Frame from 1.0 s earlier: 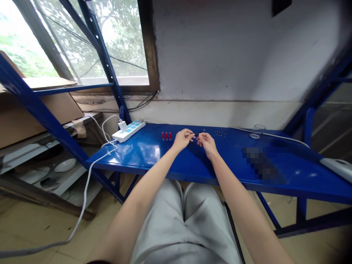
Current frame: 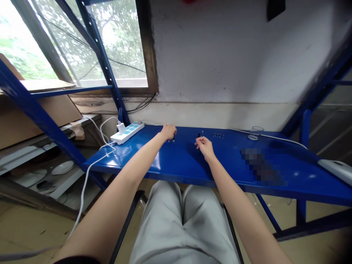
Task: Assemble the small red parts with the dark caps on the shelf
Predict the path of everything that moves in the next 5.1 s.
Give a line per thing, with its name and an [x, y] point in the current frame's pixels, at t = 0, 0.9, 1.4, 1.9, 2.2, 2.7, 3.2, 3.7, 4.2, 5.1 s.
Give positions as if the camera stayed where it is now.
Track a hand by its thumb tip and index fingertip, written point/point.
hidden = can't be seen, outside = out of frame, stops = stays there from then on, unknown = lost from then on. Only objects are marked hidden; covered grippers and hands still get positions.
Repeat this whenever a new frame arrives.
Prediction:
small dark tube: [199, 136] [199, 136] [199, 136] [199, 136] [198, 135] [190, 139] [188, 143] hidden hidden [183, 137]
left hand: [171, 135]/[175, 135] [170, 137]/[174, 136] [182, 132]/[183, 130] [187, 147]/[189, 148] [188, 149]/[190, 150] [187, 144]/[189, 135] [186, 143]/[188, 140] [184, 140]/[184, 139] [187, 142]/[186, 141] [169, 135]/[171, 137]
right hand: [196, 140]/[197, 141] [196, 140]/[197, 141] [204, 140]/[204, 140] [199, 141]/[205, 138] [196, 138]/[200, 137] [190, 140]/[192, 143] [188, 144]/[189, 145] [193, 143]/[192, 144] [195, 143]/[193, 143] [182, 142]/[184, 141]

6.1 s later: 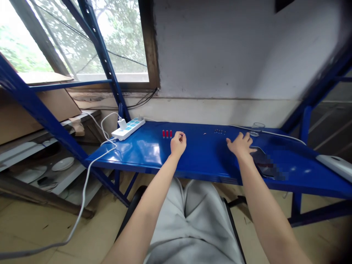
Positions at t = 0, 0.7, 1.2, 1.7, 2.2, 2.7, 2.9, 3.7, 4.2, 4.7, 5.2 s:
small dark tube: hidden [183, 134] [183, 134] [183, 134] [183, 135] [190, 135] [191, 136] [190, 137] [192, 136] [189, 136] [184, 134]
left hand: [185, 135]/[185, 136] [185, 135]/[185, 141] [176, 133]/[179, 137] [173, 133]/[176, 136] [180, 132]/[177, 130] [187, 137]/[188, 135] [190, 137]/[189, 136] [187, 133]/[187, 142] [191, 135]/[189, 137] [185, 132]/[184, 141] [180, 131]/[181, 137]
right hand: [228, 137]/[239, 133] [201, 136]/[201, 127] [198, 141]/[195, 135] [183, 141]/[185, 139] [184, 138]/[184, 138] [195, 136]/[191, 134] [197, 134]/[194, 137] [195, 134]/[193, 141] [197, 134]/[195, 140] [195, 134]/[193, 141] [198, 133]/[195, 136]

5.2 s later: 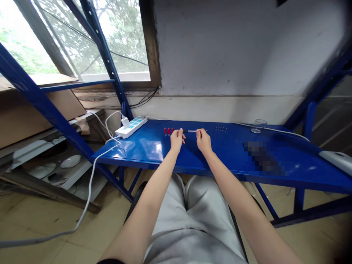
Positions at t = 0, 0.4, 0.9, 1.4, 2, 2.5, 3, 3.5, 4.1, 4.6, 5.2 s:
small dark tube: [185, 131] [191, 133] [188, 136] [194, 133] [203, 129] stops
small dark tube: hidden hidden hidden hidden hidden hidden [179, 133] hidden hidden hidden [188, 136]
left hand: [181, 128]/[182, 134] [191, 132]/[189, 137] [187, 131]/[189, 133] [188, 133]/[189, 131] [186, 134]/[189, 135] [182, 133]/[186, 134] [170, 132]/[174, 133] [187, 139]/[187, 133] [183, 135]/[181, 129] [184, 135]/[185, 136] [191, 136]/[186, 134]
right hand: [198, 130]/[196, 133] [197, 130]/[195, 134] [189, 137]/[189, 139] [194, 136]/[194, 137] [203, 132]/[204, 133] [205, 134]/[204, 134] [205, 135]/[206, 134] [202, 133]/[201, 137] [194, 139]/[194, 143] [195, 138]/[195, 142] [194, 138]/[193, 140]

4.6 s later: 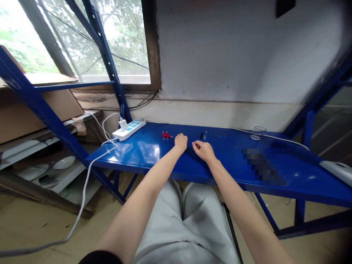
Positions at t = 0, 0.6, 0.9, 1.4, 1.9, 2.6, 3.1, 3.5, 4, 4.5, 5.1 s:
right hand: [193, 144]/[193, 148] [193, 143]/[192, 145] [194, 141]/[193, 144] [194, 140]/[192, 140] [195, 140]/[192, 139] [194, 141]/[192, 142] [193, 141]/[192, 143] [196, 139]/[194, 140] [196, 139]/[196, 146] [198, 138]/[198, 145] [190, 144]/[191, 145]

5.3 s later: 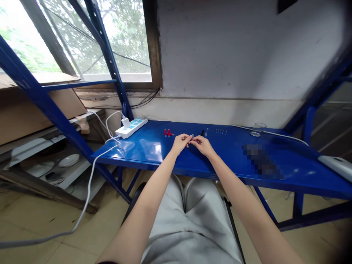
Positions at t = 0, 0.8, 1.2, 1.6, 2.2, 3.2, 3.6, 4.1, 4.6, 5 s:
small dark tube: [191, 139] [204, 136] stops
left hand: [192, 136]/[191, 140] [186, 137]/[188, 139] [186, 138]/[188, 139] [186, 139]/[189, 140] [186, 139]/[189, 140] [186, 139]/[189, 140] [186, 139]/[189, 140] [187, 139]/[189, 140] [181, 135]/[183, 137] [163, 134]/[166, 136]
right hand: [191, 141]/[192, 143] [203, 139]/[204, 141] [203, 137]/[204, 139] [202, 137]/[204, 139] [207, 139]/[207, 139] [209, 138]/[208, 137] [208, 138]/[208, 137] [206, 139]/[207, 139] [205, 138]/[207, 139] [190, 136]/[189, 136]

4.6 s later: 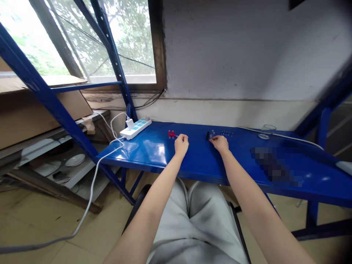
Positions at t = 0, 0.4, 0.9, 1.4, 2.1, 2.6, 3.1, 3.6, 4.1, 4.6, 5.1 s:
small red tube: [174, 136] [174, 136] [174, 135] [180, 127] [196, 136] [197, 138] [199, 139] [192, 137] [192, 139] [188, 137] [193, 140]
left hand: [185, 137]/[188, 139] [167, 136]/[171, 138] [165, 138]/[168, 140] [169, 134]/[173, 137] [192, 137]/[194, 135] [195, 140]/[196, 139] [197, 139]/[197, 144] [186, 132]/[188, 139] [189, 134]/[189, 139] [185, 133]/[186, 139] [192, 136]/[192, 139]
right hand: [210, 140]/[212, 141] [195, 138]/[194, 138] [177, 137]/[177, 136] [183, 130]/[182, 131] [200, 139]/[200, 138] [202, 137]/[202, 140] [204, 136]/[204, 141] [200, 138]/[199, 138] [196, 143]/[195, 142] stops

